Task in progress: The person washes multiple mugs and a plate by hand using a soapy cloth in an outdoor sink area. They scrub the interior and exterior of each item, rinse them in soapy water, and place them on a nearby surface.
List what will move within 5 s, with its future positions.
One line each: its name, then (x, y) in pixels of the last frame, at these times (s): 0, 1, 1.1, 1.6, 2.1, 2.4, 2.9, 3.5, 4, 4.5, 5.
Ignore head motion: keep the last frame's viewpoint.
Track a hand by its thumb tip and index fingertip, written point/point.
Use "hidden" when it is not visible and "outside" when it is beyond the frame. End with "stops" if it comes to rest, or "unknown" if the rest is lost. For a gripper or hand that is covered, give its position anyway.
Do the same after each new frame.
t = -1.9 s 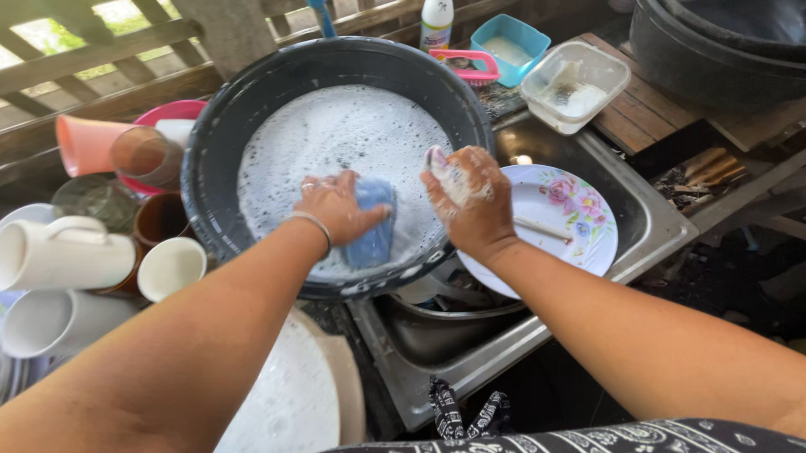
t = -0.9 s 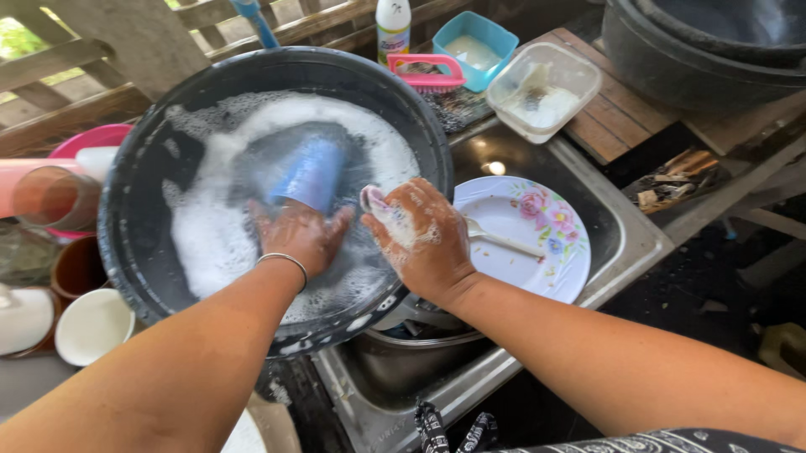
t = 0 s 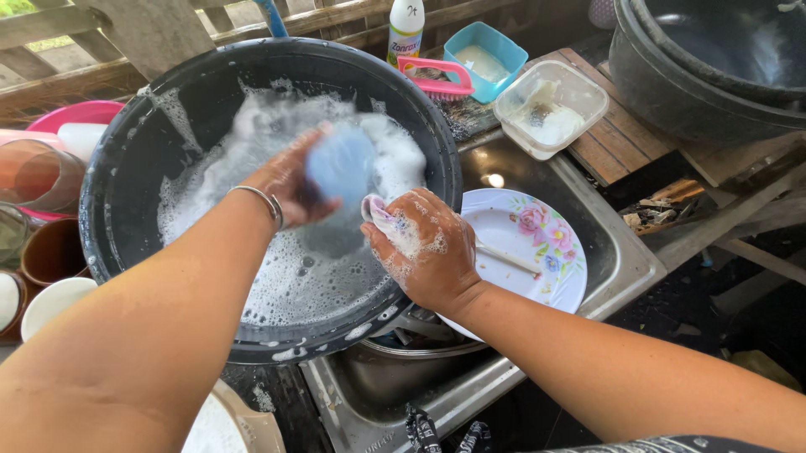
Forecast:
blue plastic cup: (340, 164) (316, 137) (302, 129) (47, 182) (39, 229) (44, 256) stops
soapy lilac dishcloth: (385, 219) (395, 212) (396, 201) (316, 251) (163, 399) outside outside outside outside outside outside
left hand: (315, 126)/(326, 149) (261, 145)/(285, 151) (246, 145)/(275, 145) outside (8, 297)/(12, 263) outside outside outside outside outside outside
right hand: (367, 229)/(390, 214) (369, 218)/(395, 203) (373, 205)/(402, 195) (280, 250)/(305, 251) (126, 395)/(156, 373) outside outside outside outside outside outside

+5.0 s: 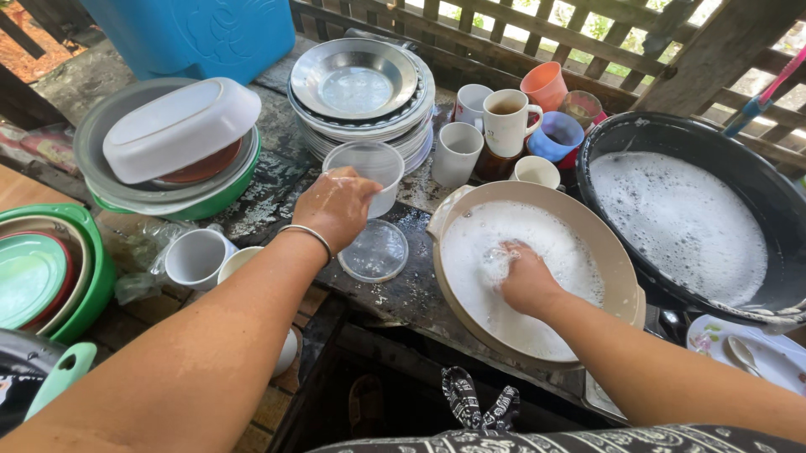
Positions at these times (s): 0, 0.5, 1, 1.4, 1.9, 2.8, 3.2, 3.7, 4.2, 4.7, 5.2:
soapy lilac dishcloth: (499, 262) (466, 230) (391, 206) (375, 221) (480, 206) (545, 265) (577, 218) (588, 241) (580, 221) (604, 228) (637, 192)
clear round plastic container: (364, 176) (360, 216) stops
cream mug with black drawing: (286, 351) (286, 351) (286, 351) (259, 344) (293, 250) (508, 185) (537, 236) (548, 247) (531, 215) (538, 228) (566, 232)
left hand: (371, 193)/(379, 191) (320, 229)/(313, 215) (277, 303)/(243, 298) (262, 323)/(251, 317) (286, 202)/(274, 212) (506, 115)/(534, 138) (558, 179)/(552, 199) (566, 189)/(565, 200) (533, 162)/(570, 189) (543, 174)/(563, 209) (577, 194)/(582, 205)
right hand: (498, 283)/(501, 248) (460, 242)/(464, 226) (376, 211)/(376, 198) (359, 230)/(360, 217) (465, 210)/(470, 197) (557, 232)/(528, 252) (587, 194)/(577, 191) (586, 223)/(574, 207) (561, 228)/(576, 188) (597, 210)/(600, 173) (619, 176)/(590, 159)

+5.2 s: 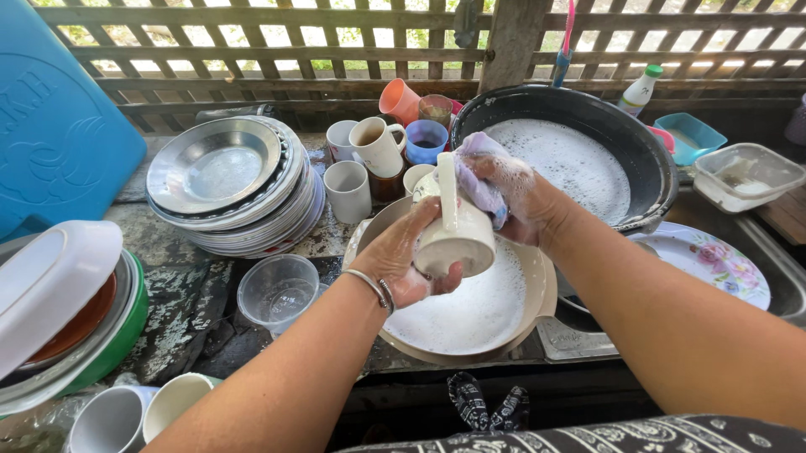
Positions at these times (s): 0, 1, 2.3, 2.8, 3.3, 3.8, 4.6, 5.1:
soapy lilac dishcloth: (484, 174) (449, 216) (493, 224) (482, 193) (495, 191) (513, 186) (529, 192) (510, 217)
cream mug with black drawing: (453, 226) (418, 232) (461, 226) (447, 221) (454, 207) (465, 222) (468, 225) (458, 208)
left hand: (438, 197)/(452, 199) (398, 194)/(422, 193) (422, 166)/(461, 182) (457, 194)/(451, 206) (437, 172)/(466, 180) (456, 176)/(495, 195) (460, 207)/(465, 209) (484, 214)/(429, 193)
right hand: (463, 167)/(438, 161) (452, 209)/(442, 199) (488, 196)/(463, 206) (485, 202)/(492, 173) (480, 191)/(473, 174) (500, 174)/(473, 175) (534, 180)/(518, 177) (495, 214)/(501, 201)

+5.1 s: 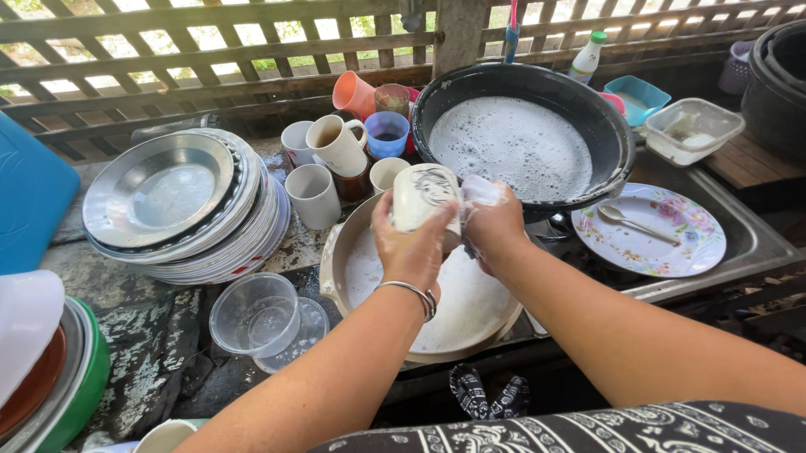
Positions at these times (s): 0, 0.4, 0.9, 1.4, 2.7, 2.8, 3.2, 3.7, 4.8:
soapy lilac dishcloth: (479, 201) (470, 189) hidden hidden hidden hidden hidden (451, 221) hidden
cream mug with black drawing: (426, 201) (398, 218) (425, 238) (412, 239) (419, 239) (429, 232) (417, 240) (429, 225) (424, 219)
left hand: (453, 205)/(394, 189) (358, 195)/(403, 206) (412, 190)/(418, 197) (422, 195)/(437, 218) (432, 187)/(409, 203) (437, 175)/(413, 194) (446, 191)/(420, 209) (437, 168)/(411, 188) (443, 168)/(432, 184)
right hand: (463, 201)/(467, 187) (457, 175)/(467, 175) (412, 275)/(402, 246) (453, 273)/(428, 260) (427, 281)/(413, 261) (423, 275)/(422, 245) (427, 274)/(411, 242) (420, 232)/(420, 208) (409, 271)/(399, 255)

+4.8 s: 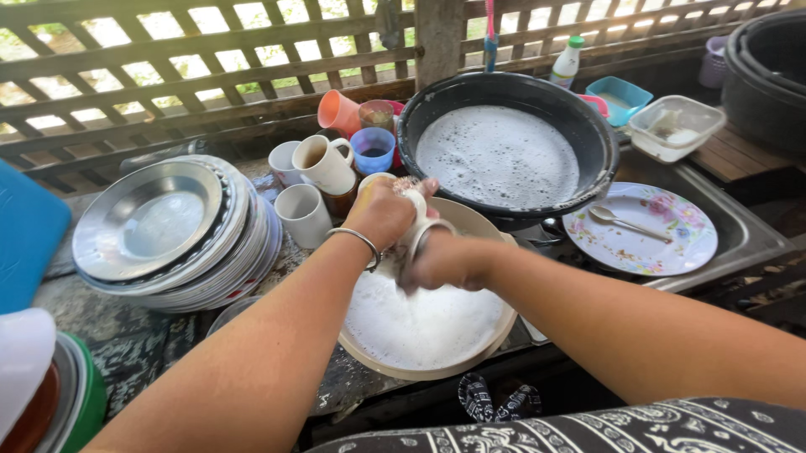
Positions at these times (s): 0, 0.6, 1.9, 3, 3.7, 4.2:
soapy lilac dishcloth: hidden hidden (461, 188) hidden hidden (605, 136)
cream mug with black drawing: (418, 237) (423, 222) (438, 205) (399, 249) (428, 233) (481, 147)
left hand: (433, 185)/(424, 201) (433, 174)/(434, 190) (427, 145)/(416, 158) (416, 180)/(411, 202) (439, 187)/(430, 192) (464, 123)/(466, 137)
right hand: (407, 289)/(397, 274) (398, 245)/(389, 230) (440, 180)/(442, 185) (425, 297)/(409, 273) (439, 277)/(439, 266) (566, 149)/(575, 139)

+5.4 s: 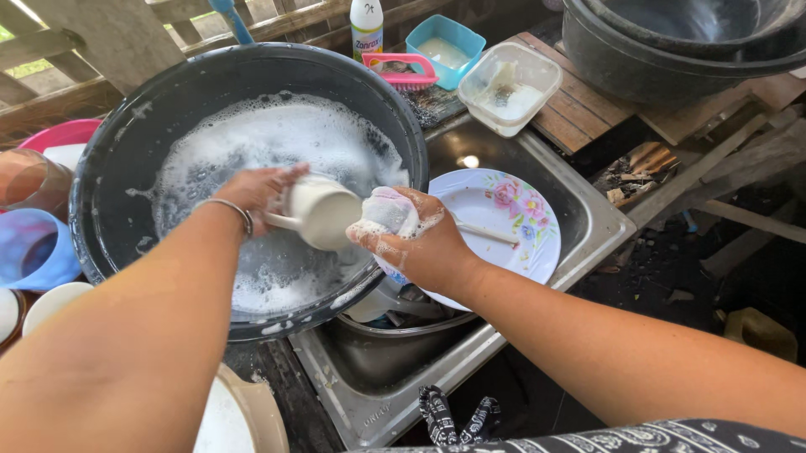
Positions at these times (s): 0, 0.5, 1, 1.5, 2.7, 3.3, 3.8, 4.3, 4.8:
soapy lilac dishcloth: (389, 216) (382, 220) (383, 218) (386, 213) (151, 366) outside outside outside outside
cream mug with black drawing: (324, 211) (292, 188) (287, 179) (276, 117) outside outside outside outside outside
left hand: (306, 163)/(295, 177) (299, 232)/(301, 225) (316, 216)/(295, 193) (326, 173)/(292, 135) outside outside outside outside outside
right hand: (354, 236)/(365, 219) (349, 238)/(361, 223) (351, 243)/(361, 218) (356, 235)/(363, 216) (85, 376)/(122, 351) outside outside outside outside

